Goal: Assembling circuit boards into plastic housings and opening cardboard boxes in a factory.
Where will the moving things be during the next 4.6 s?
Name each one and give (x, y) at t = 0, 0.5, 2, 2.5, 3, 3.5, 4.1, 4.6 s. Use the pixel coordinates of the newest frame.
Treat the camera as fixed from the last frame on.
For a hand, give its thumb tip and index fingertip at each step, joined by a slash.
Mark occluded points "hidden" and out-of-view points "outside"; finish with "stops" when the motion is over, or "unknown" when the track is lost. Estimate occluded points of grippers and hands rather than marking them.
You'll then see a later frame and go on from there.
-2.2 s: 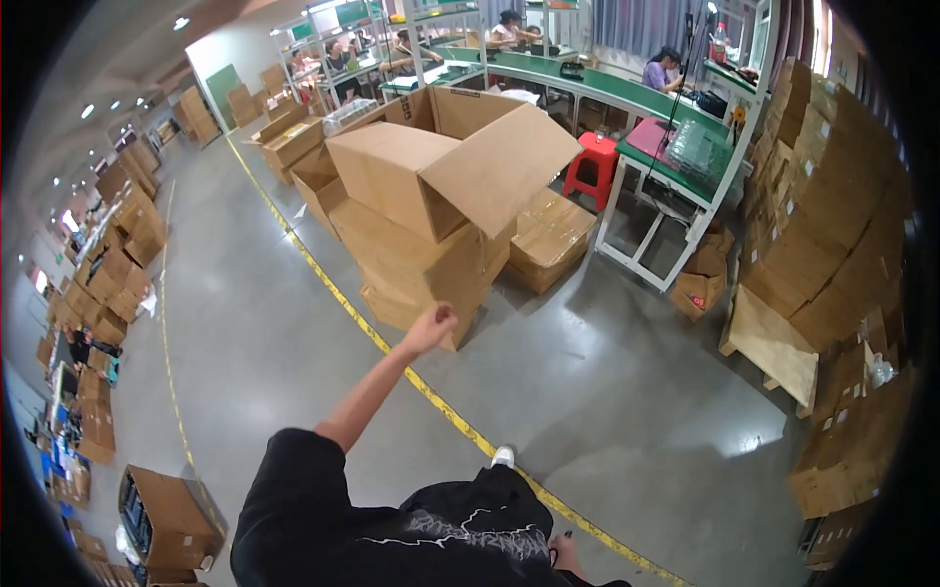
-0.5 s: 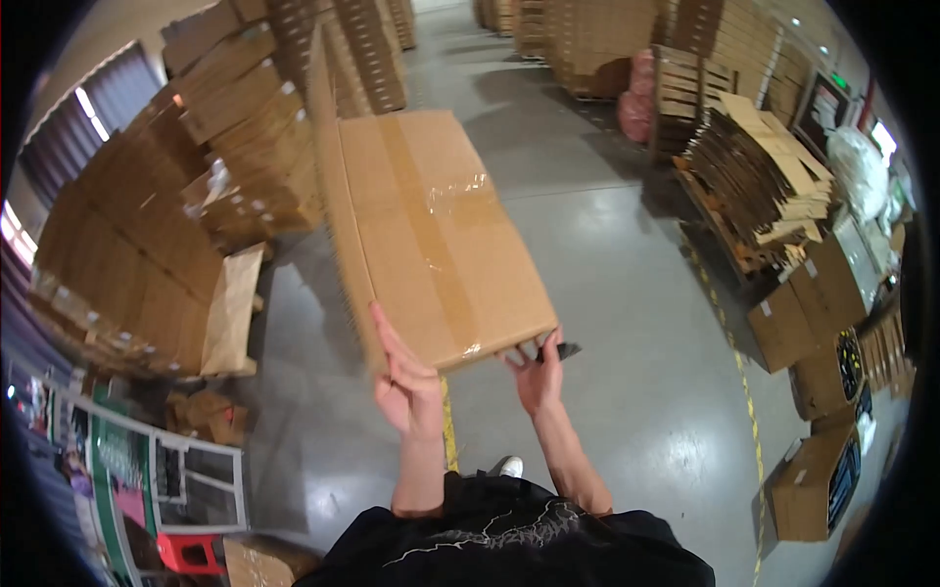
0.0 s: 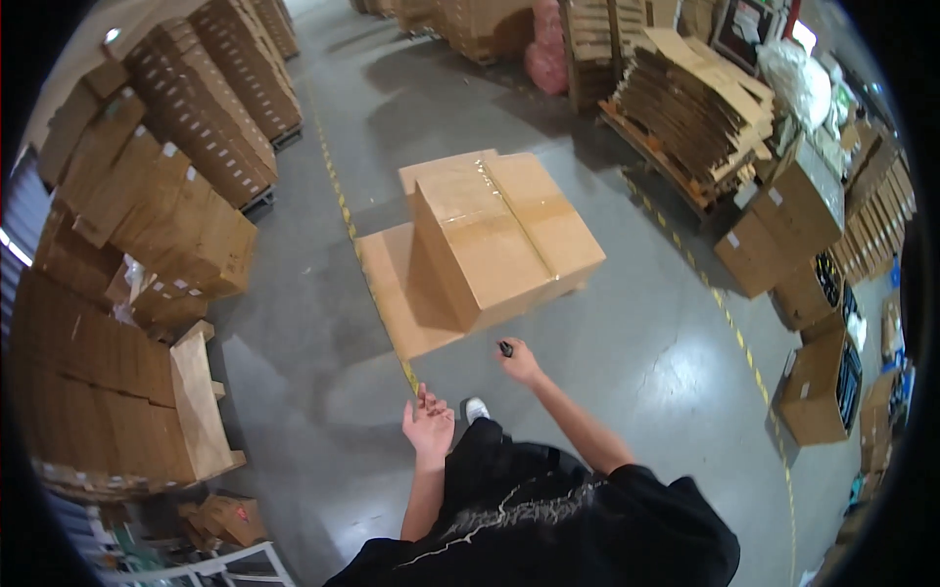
small black box cutter: (505, 349) (586, 376) (517, 210) (556, 324) (540, 292) (538, 266) (524, 275) (599, 280)
left hand: (407, 399)/(419, 384) (415, 303)/(424, 302) (465, 216)/(468, 219) (517, 245)/(527, 243) (510, 253)/(521, 254) (512, 251)/(520, 248) (512, 251)/(509, 255) (512, 254)/(517, 251)
right hand: (498, 351)/(499, 341) (576, 380)/(572, 378) (520, 213)/(520, 212) (556, 328)/(559, 326) (538, 290)/(542, 297) (541, 270)/(542, 269) (525, 277)/(529, 281) (596, 279)/(591, 280)

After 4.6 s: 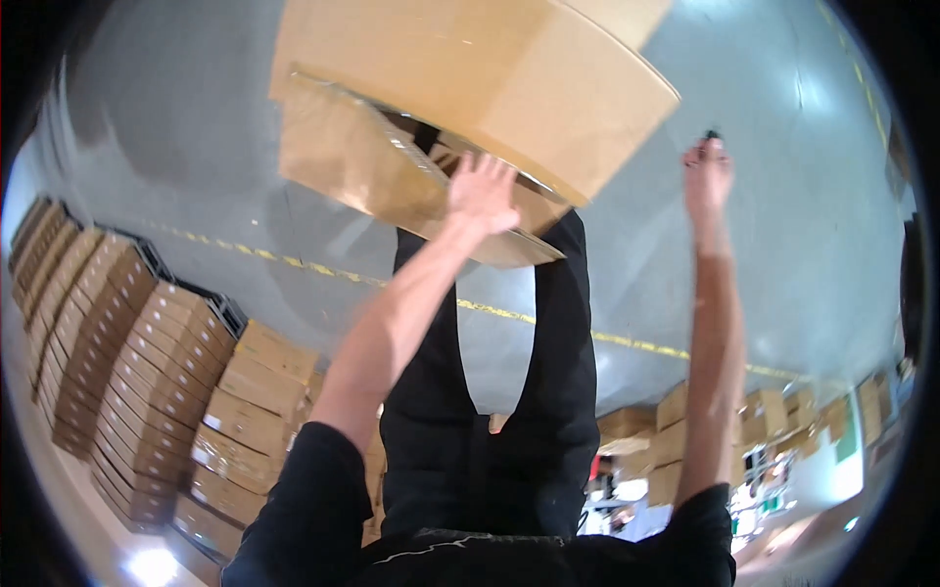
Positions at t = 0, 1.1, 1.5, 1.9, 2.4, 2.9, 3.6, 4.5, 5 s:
large brown cardboard box: (455, 110) (488, 103) (493, 93) (492, 94) (470, 109) (475, 103) (448, 98) (447, 98) (396, 138)
small black box cutter: (711, 139) (316, 54) outside (311, 39) (430, 104) (315, 63) (306, 48) outside (449, 136)
left hand: (516, 203)/(506, 160) (571, 209)/(567, 175) (581, 223)/(581, 179) (580, 221)/(578, 176) (565, 225)/(563, 184) (573, 244)/(577, 220) (453, 54)/(466, 78) (536, 259)/(557, 239) (379, 251)/(375, 212)
right hand: (705, 138)/(695, 144) (315, 48)/(312, 56) outside (314, 44)/(313, 25) (441, 104)/(439, 91) (321, 64)/(325, 52) (310, 40)/(302, 39) outside (434, 111)/(435, 123)

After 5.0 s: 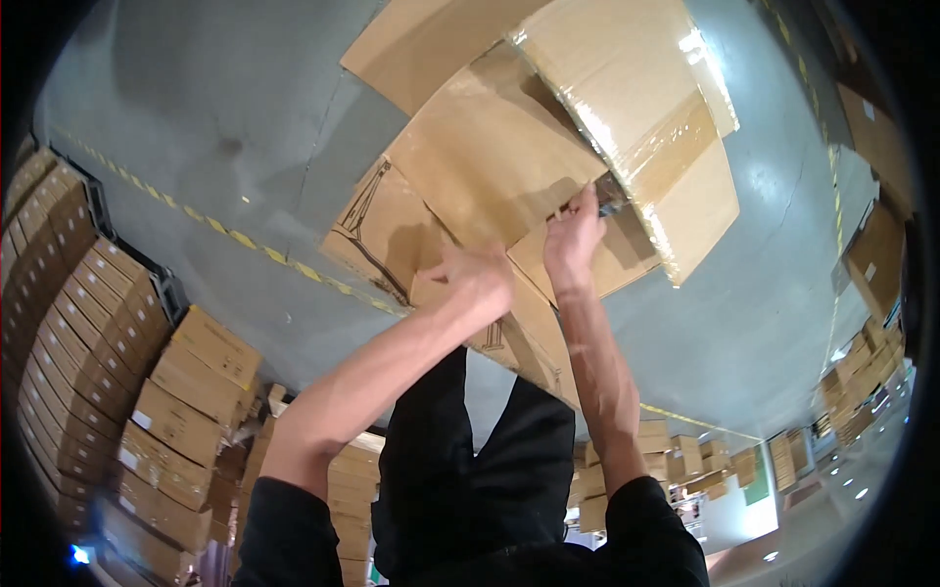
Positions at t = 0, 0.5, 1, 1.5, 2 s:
large brown cardboard box: (536, 183) (565, 188) (618, 208) (738, 338) hidden
small black box cutter: (599, 210) (544, 209) (584, 349) (728, 365) hidden
left hand: (499, 296)/(493, 250) (523, 206)/(543, 174) (414, 160)/(438, 131) (470, 379)/(518, 356) unknown
right hand: (596, 183)/(587, 190) (555, 211)/(554, 199) (596, 335)/(621, 328) (720, 372)/(727, 360) unknown

